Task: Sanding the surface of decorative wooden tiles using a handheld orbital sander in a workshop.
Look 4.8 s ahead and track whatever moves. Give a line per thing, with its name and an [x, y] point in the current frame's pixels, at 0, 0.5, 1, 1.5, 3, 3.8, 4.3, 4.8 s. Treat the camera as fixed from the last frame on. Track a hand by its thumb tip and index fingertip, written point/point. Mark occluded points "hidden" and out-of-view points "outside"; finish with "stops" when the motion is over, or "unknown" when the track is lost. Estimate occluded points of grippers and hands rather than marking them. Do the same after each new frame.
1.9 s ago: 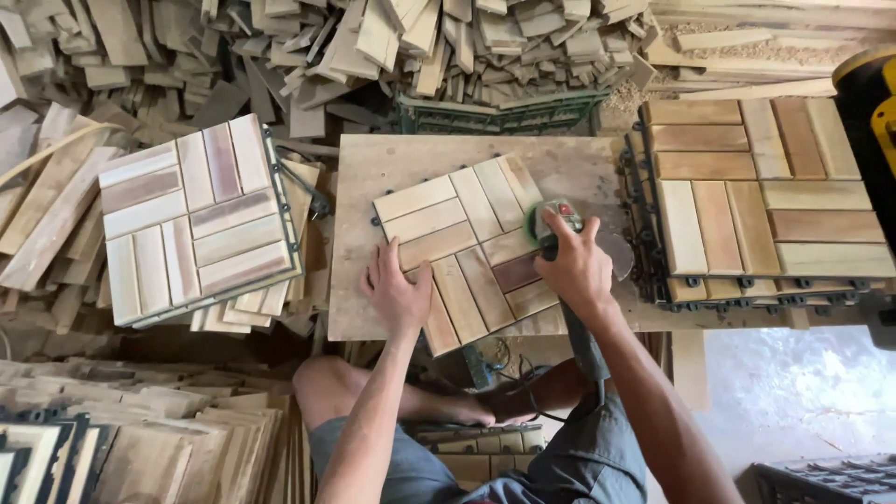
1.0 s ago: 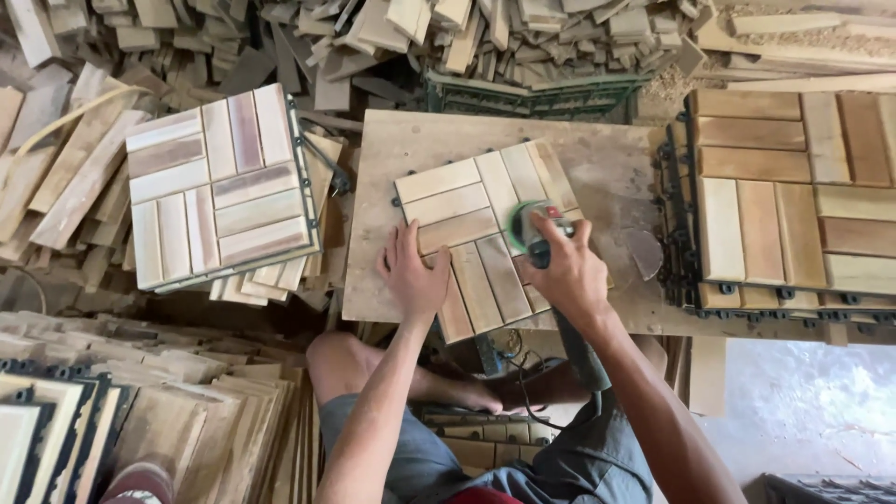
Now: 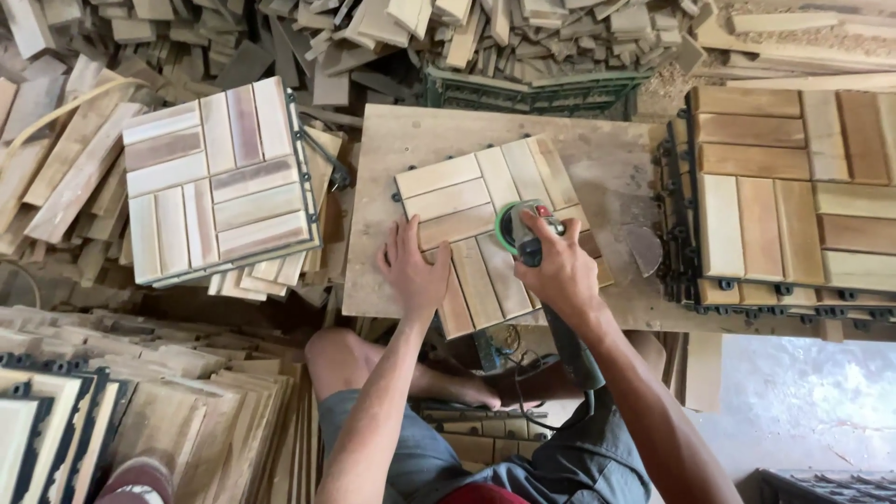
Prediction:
handheld power sander with green disc: [532, 251] [539, 255] [535, 252] [591, 234] [604, 274] [605, 258] [585, 212] [610, 243]
right hand: [517, 268]/[525, 216] [516, 265]/[530, 221] [516, 271]/[526, 217] [575, 249]/[589, 202] [583, 289]/[604, 242] [587, 272]/[606, 227] [569, 226]/[587, 179] [588, 261]/[611, 213]

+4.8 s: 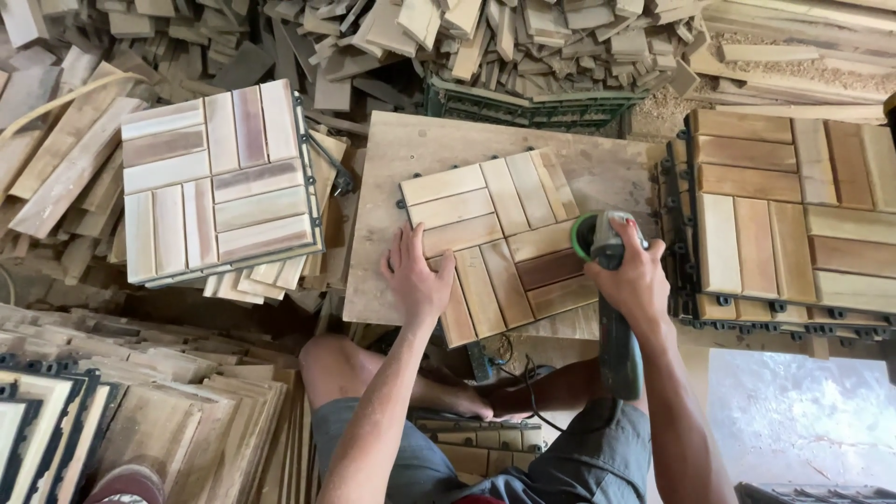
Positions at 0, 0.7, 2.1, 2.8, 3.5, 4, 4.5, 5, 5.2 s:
handheld power sander with green disc: [610, 255] [615, 244] [561, 254] [596, 252] [553, 256] [569, 255] [548, 256] [554, 254] [532, 264]
right hand: [589, 271]/[612, 225] [593, 259]/[615, 212] [546, 271]/[560, 225] [578, 268]/[596, 221] [538, 275]/[549, 227] [554, 272]/[569, 226] [531, 275]/[544, 225] [541, 275]/[552, 226] [517, 281]/[527, 229]

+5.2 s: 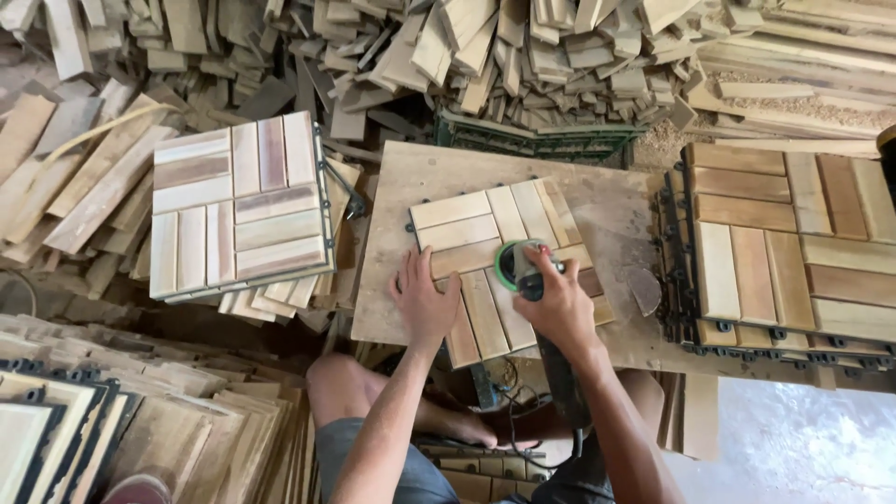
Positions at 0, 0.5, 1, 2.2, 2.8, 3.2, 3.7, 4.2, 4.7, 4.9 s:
handheld power sander with green disc: [533, 286] [590, 270] [544, 289] [561, 279] [540, 276] [542, 280] [545, 278] [539, 278] [557, 283] [555, 275]
right hand: [519, 301]/[528, 252] [572, 287]/[592, 240] [531, 304]/[540, 258] [547, 294]/[559, 250] [523, 291]/[535, 243] [525, 294]/[537, 249] [528, 288]/[540, 245] [523, 292]/[535, 245] [539, 295]/[552, 251] [541, 291]/[551, 246]

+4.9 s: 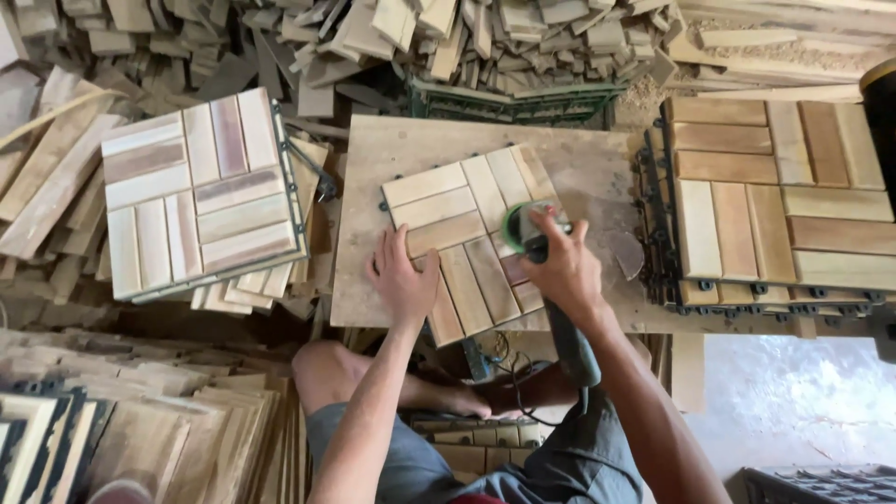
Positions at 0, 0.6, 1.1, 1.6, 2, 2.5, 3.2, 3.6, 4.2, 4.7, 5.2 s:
handheld power sander with green disc: [538, 248] [549, 238] [575, 229] [585, 228] [563, 238] [522, 248] [591, 241] [545, 257] [583, 245] [544, 253] [562, 243]
right hand: [524, 265]/[532, 218] [538, 254]/[546, 206] [560, 246]/[574, 196] [568, 244]/[587, 196] [551, 256]/[564, 208] [506, 266]/[512, 213] [576, 258]/[592, 209] [527, 275]/[540, 226] [568, 261]/[584, 214] [527, 271]/[538, 220] [548, 258]/[562, 211]

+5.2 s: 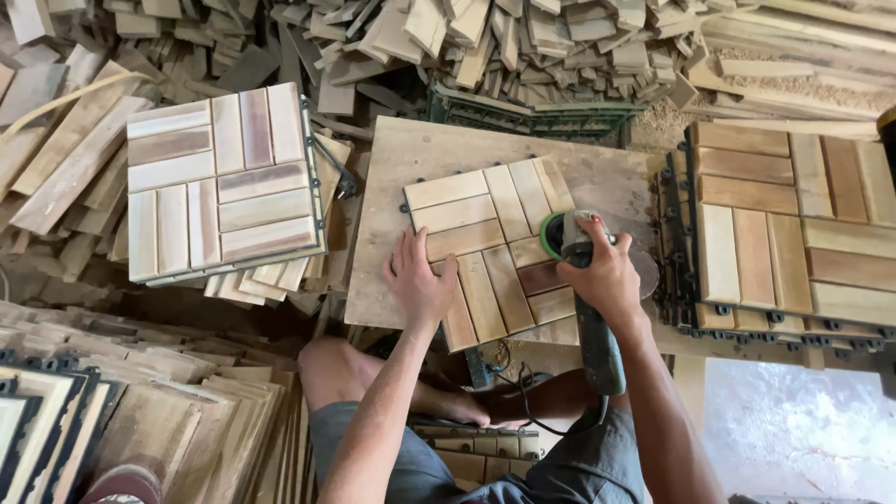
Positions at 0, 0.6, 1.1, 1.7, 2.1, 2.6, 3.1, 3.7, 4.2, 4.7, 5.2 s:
handheld power sander with green disc: [578, 255] [554, 261] [593, 260] [558, 267] [594, 260] [544, 273] [604, 258] [539, 263] [570, 247] [545, 263] [598, 249]
right hand: [564, 269]/[580, 223] [540, 280]/[552, 232] [577, 274]/[595, 227] [541, 282]/[555, 235] [577, 273]/[595, 229] [526, 288]/[537, 239] [587, 273]/[606, 227] [523, 280]/[534, 230] [556, 264]/[571, 216] [525, 277]/[540, 227] [585, 264]/[601, 218]

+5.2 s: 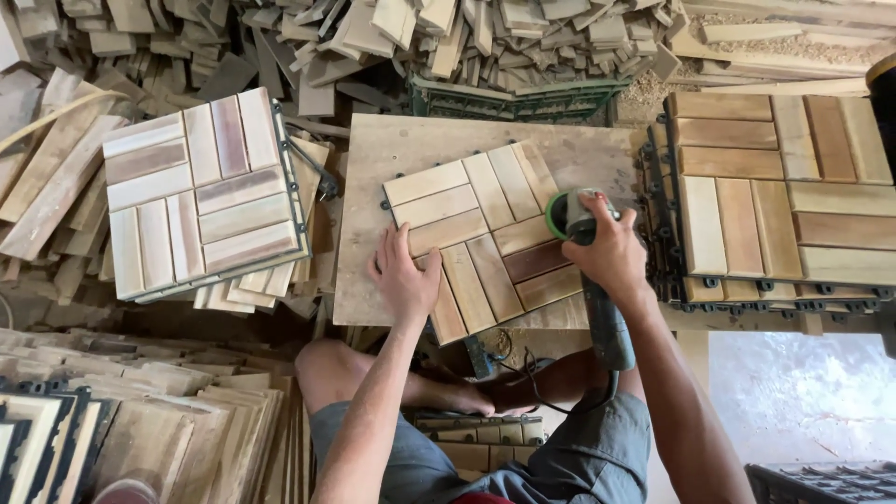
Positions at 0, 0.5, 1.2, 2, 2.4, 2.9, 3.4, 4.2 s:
handheld power sander with green disc: [582, 232] [567, 238] [579, 236] [563, 238] [570, 240] [569, 238] [544, 245] [572, 239]
right hand: [570, 248]/[583, 200] [557, 257]/[569, 209] [567, 253]/[580, 204] [549, 256]/[562, 204] [559, 256]/[571, 206] [557, 254]/[569, 203] [532, 263]/[541, 212] [560, 257]/[574, 206]

